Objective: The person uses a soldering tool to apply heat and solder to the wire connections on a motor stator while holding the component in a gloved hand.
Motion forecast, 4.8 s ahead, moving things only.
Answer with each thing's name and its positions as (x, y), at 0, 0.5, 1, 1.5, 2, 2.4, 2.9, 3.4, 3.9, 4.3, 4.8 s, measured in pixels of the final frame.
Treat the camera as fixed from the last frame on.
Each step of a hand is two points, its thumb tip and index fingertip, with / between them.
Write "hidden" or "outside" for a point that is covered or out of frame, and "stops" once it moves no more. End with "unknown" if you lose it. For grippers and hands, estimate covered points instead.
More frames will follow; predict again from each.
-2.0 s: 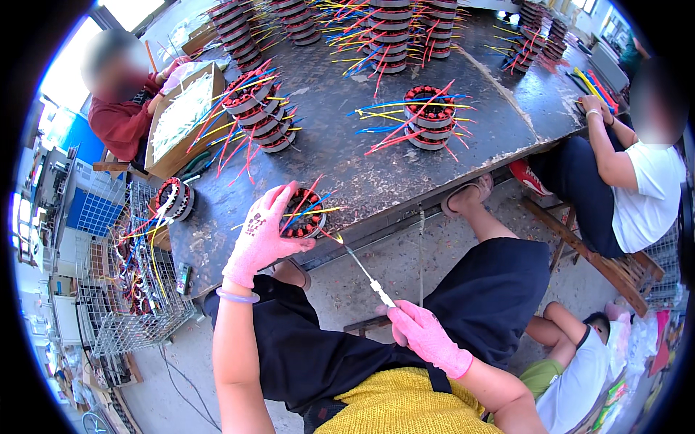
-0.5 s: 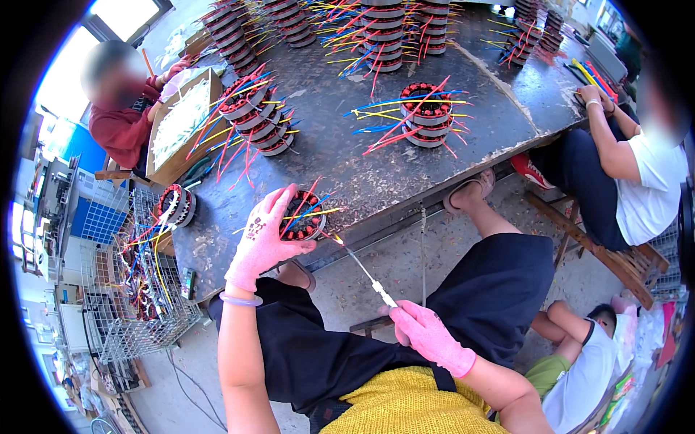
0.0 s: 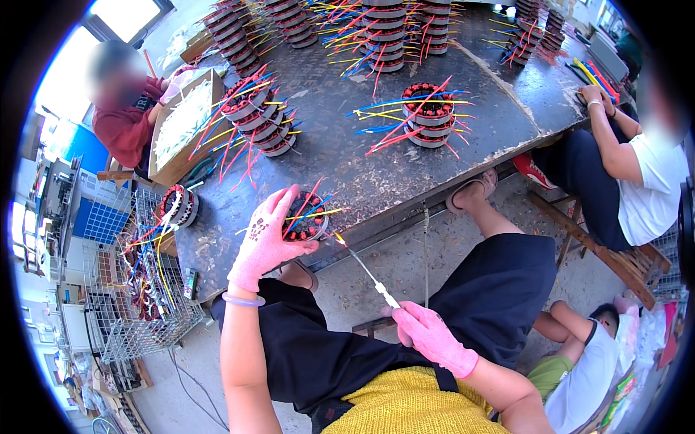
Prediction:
right hand: (397, 313)/(385, 317) (398, 311)/(385, 314) (395, 309)/(382, 313) (397, 311)/(384, 314) (397, 312)/(383, 315) (396, 311)/(383, 315) (403, 307)/(390, 310) stops

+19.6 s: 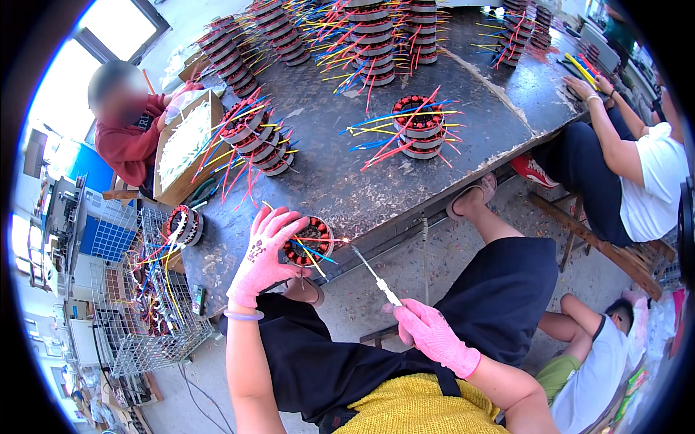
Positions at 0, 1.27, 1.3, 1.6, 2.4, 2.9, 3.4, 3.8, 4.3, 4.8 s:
soldering torch with white handle: (384, 289) (439, 263) (442, 262) (443, 258) (483, 247) (415, 281) (387, 296) stops
motor stator with colored wires: (308, 241) (216, 109) (221, 109) (226, 111) stops
motor stator with colored wires: (418, 115) (418, 115) (418, 115) (418, 115) (416, 118) (302, 220) (298, 239) stops
left hand: (305, 274)/(307, 220) (233, 127)/(214, 103) (234, 128)/(216, 104) (238, 130)/(222, 102) (425, 147)/(403, 92) (320, 251)/(295, 189) (311, 265)/(291, 212) stops
right hand: (398, 311)/(387, 315) (453, 284)/(451, 305) (453, 283)/(452, 305) (457, 280)/(454, 304) (490, 277)/(469, 273) (428, 309)/(411, 304) (401, 316)/(391, 320) stops

